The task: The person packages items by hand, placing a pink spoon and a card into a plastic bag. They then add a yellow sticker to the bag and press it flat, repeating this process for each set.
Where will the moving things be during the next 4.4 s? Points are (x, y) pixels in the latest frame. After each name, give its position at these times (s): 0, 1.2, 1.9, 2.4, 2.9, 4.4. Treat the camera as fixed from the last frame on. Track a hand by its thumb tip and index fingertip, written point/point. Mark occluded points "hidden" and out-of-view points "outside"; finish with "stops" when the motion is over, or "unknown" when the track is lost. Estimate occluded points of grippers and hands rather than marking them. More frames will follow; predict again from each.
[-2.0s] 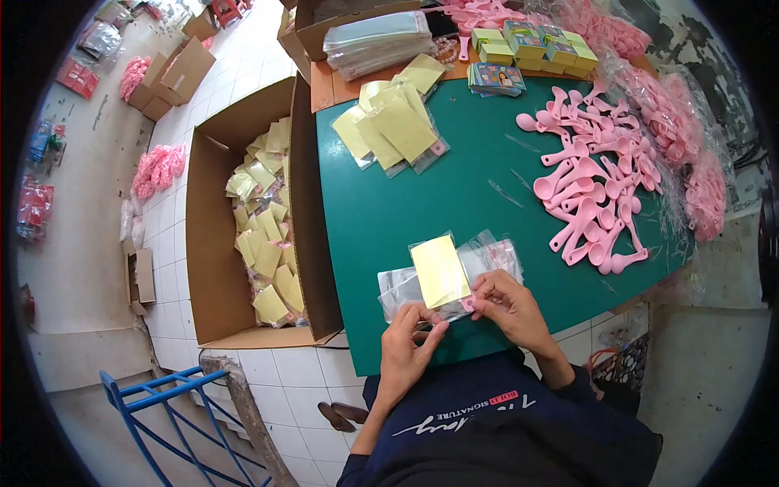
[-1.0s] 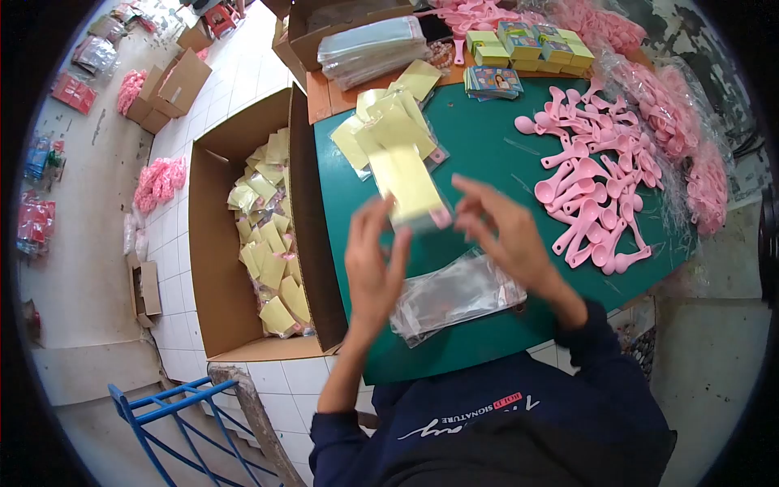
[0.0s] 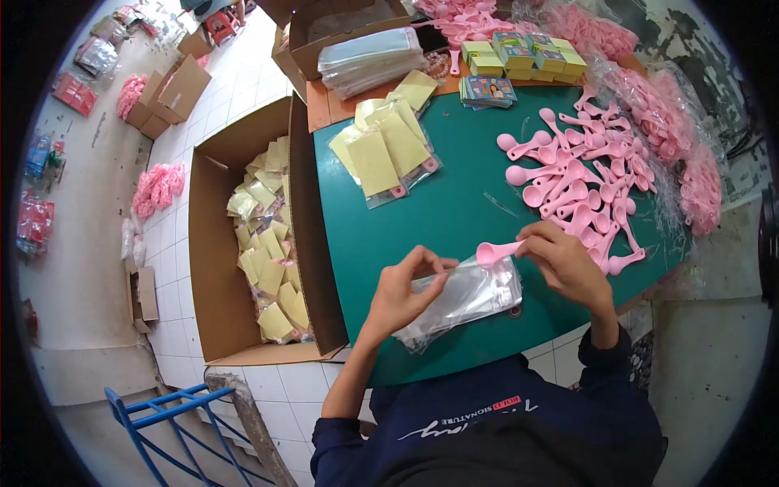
pink plastic spoon: (502, 250) (459, 245) (427, 267) (419, 272) (435, 263) (463, 293)
clear plastic bag: (453, 286) (453, 250) (426, 253) (428, 243) (447, 247) (464, 281)
picture card with yellow back: hidden hidden (493, 92) (471, 123) (484, 211) (472, 274)
left hand: (446, 275)/(438, 269) (438, 237)/(457, 235) (398, 240)/(424, 235) (398, 229)/(422, 227) (421, 229)/(442, 229) (470, 277)/(454, 215)
right hand: (534, 253)/(525, 246) (481, 238)/(471, 214) (513, 83)/(521, 74) (503, 108)/(497, 97) (529, 190)/(518, 176) (489, 281)/(481, 268)

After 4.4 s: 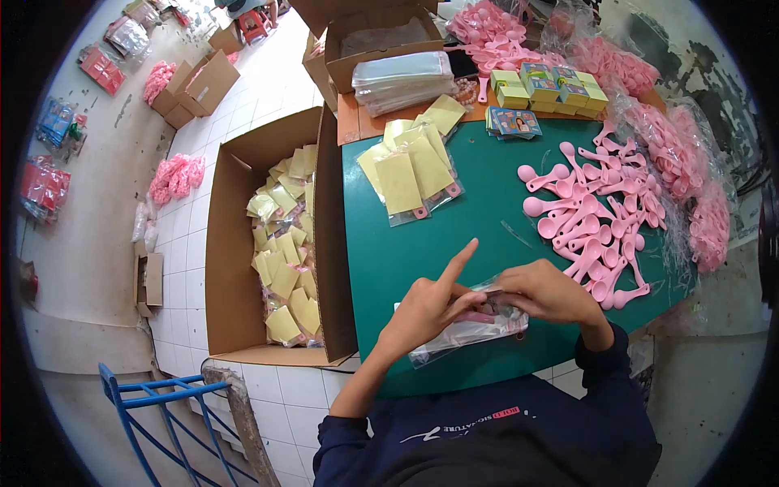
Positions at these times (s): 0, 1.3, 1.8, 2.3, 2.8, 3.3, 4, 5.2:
stack of yellow packets: (413, 159) (413, 159) (413, 159) (413, 159) (413, 159) (413, 159) (413, 159) (282, 210)
pink plastic spoon: (475, 315) (463, 314) (469, 319) (464, 320) (474, 335) (479, 342) (475, 324) hidden
clear plastic bag: (477, 304) (447, 302) (451, 303) (450, 306) (457, 321) (455, 315) (449, 295) hidden
picture card with yellow back: (484, 298) (446, 283) (449, 288) (447, 287) (453, 306) (453, 307) (447, 287) hidden
left hand: (483, 300)/(473, 242) (432, 356)/(414, 320) (447, 351)/(424, 310) (442, 353)/(457, 344) (439, 360)/(441, 351) (449, 354)/(444, 349) (441, 336)/(429, 300) (296, 228)/(246, 191)
right hand: (500, 306)/(493, 293) (466, 368)/(464, 347) (466, 385)/(466, 373) (570, 283)/(571, 249) (485, 351)/(485, 340) (483, 334)/(486, 332) (481, 318)/(475, 289) (267, 204)/(270, 188)

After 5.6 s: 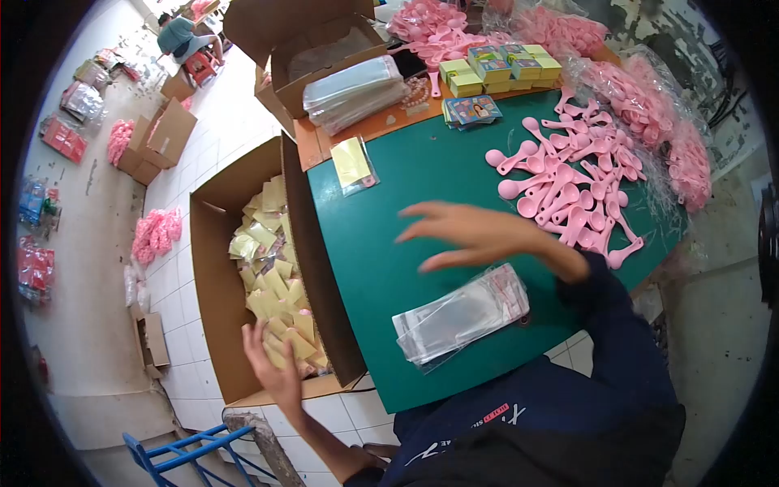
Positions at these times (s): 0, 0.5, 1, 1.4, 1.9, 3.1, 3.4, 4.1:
pile of pink spoons: (572, 180) (569, 171) (549, 148) stops
pink plastic spoon: hidden hidden hidden (541, 207) (506, 262) (433, 271) (449, 282) (473, 261)
clear plastic bag: hidden hidden (472, 304) (472, 293) (478, 286) (434, 246) (458, 267) (476, 250)
picture card with yellow back: hidden hidden hidden hidden hidden (457, 152) (469, 238) (463, 241)
left hand: (288, 340)/(261, 321) (474, 295)/(459, 275) (469, 286)/(463, 279) (465, 281)/(457, 273) (466, 277)/(462, 260) (412, 238)/(434, 239) (440, 256)/(451, 255) (441, 264)/(424, 228)
right hand: (430, 273)/(407, 240) (555, 250)/(577, 205) (524, 201)/(513, 190) (528, 185)/(524, 168) (525, 243)/(528, 224) (476, 136)/(475, 126) (486, 227)/(486, 209) (492, 247)/(502, 244)

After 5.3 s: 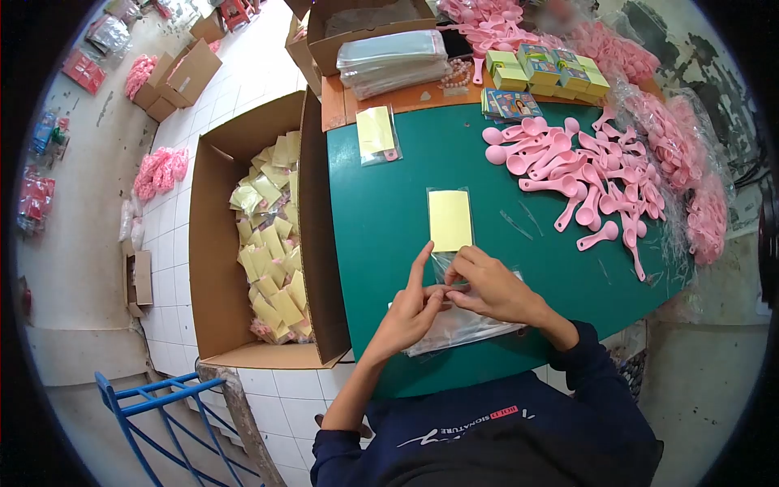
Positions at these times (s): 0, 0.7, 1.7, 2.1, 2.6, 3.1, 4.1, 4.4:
pink plastic spoon: hidden (466, 266) (477, 301) (474, 306) (427, 202) stops
clear plastic bag: (450, 236) (451, 249) (456, 276) (454, 279) (413, 176) stops
picture card with yellow back: (449, 220) (449, 232) (453, 267) (453, 270) (411, 171) stops
pink plastic spoon: (570, 207) (570, 207) (570, 207) (570, 207) (570, 207) (576, 208) (525, 262) (506, 276)
clear plastic bag: hidden hidden hidden hidden hidden (479, 296) (488, 275) (491, 274)
left hand: (439, 290)/(429, 246) (436, 284)/(453, 273) (449, 315)/(441, 313) (440, 311)/(433, 304) (418, 238)/(410, 217) (481, 282)/(475, 271) (464, 282)/(464, 264) (479, 284)/(484, 257)
right hand: (452, 297)/(454, 282) (645, 177)/(647, 161) (482, 302)/(488, 303) (480, 301)/(479, 287) (555, 226)/(538, 207) (574, 229)/(569, 214) (553, 253)/(562, 233) (523, 265)/(533, 236)

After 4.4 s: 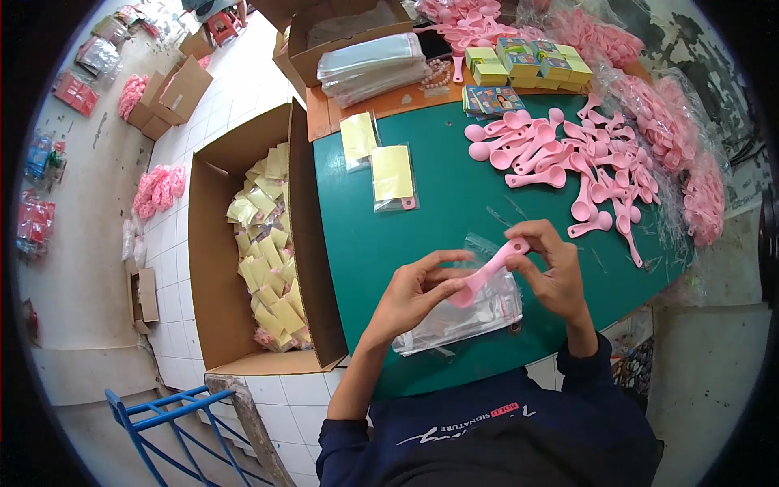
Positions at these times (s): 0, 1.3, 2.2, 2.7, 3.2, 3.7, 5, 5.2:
pink plastic spoon: (487, 272) (423, 271) (448, 279) (451, 236) (458, 258) (465, 278) (462, 297) (459, 293)
clear plastic bag: (475, 270) (447, 255) (463, 261) (459, 239) (442, 244) (444, 258) (439, 275) (433, 273)
picture card with yellow back: hidden (466, 191) (459, 252) (454, 230) (440, 227) (443, 246) (435, 266) (430, 265)
left hand: (462, 281)/(467, 254) (415, 225)/(438, 226) (426, 271)/(402, 217) (422, 285)/(385, 243) (425, 304)/(415, 264) (435, 300)/(421, 258) (438, 315)/(432, 311) (434, 309)/(428, 308)
right hand: (505, 259)/(513, 229) (494, 175)/(485, 156) (485, 262)/(501, 254) (478, 255)/(482, 235) (443, 307)/(443, 291) (461, 337)/(464, 328) (467, 301)/(468, 302) (465, 287)/(468, 286)

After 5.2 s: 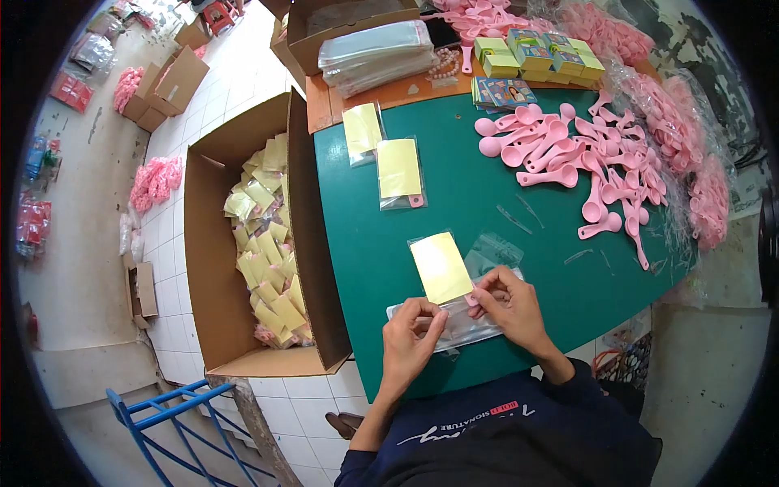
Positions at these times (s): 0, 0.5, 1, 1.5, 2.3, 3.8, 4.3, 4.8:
pink plastic spoon: (471, 298) (469, 302) (441, 160) stops
clear plastic bag: (443, 276) (444, 276) (410, 151) stops
picture card with yellow back: (441, 268) (441, 268) (404, 148) stops
pink plastic spoon: (548, 177) (548, 177) (537, 176) (553, 214) (493, 258) (438, 298) (485, 311) (478, 313)
clear plastic bag: hidden hidden (483, 271) (475, 298) (472, 266) (467, 279) (488, 303) (486, 303)
picture card with yellow back: hidden hidden hidden hidden hidden (534, 233) (496, 292) (483, 294)
left hand: (443, 314)/(437, 312) (437, 308)/(429, 284) (479, 278)/(470, 256) (470, 283)/(463, 277) (467, 259)/(479, 248) (447, 265)/(467, 258) (487, 291)/(482, 241) (450, 315)/(433, 257)
right hand: (476, 291)/(479, 290) (474, 293)/(467, 268) (533, 196)/(519, 177) (562, 203)/(564, 193) (518, 237)/(528, 216) (560, 241)/(557, 222) (515, 299)/(512, 287) (513, 306)/(523, 300)

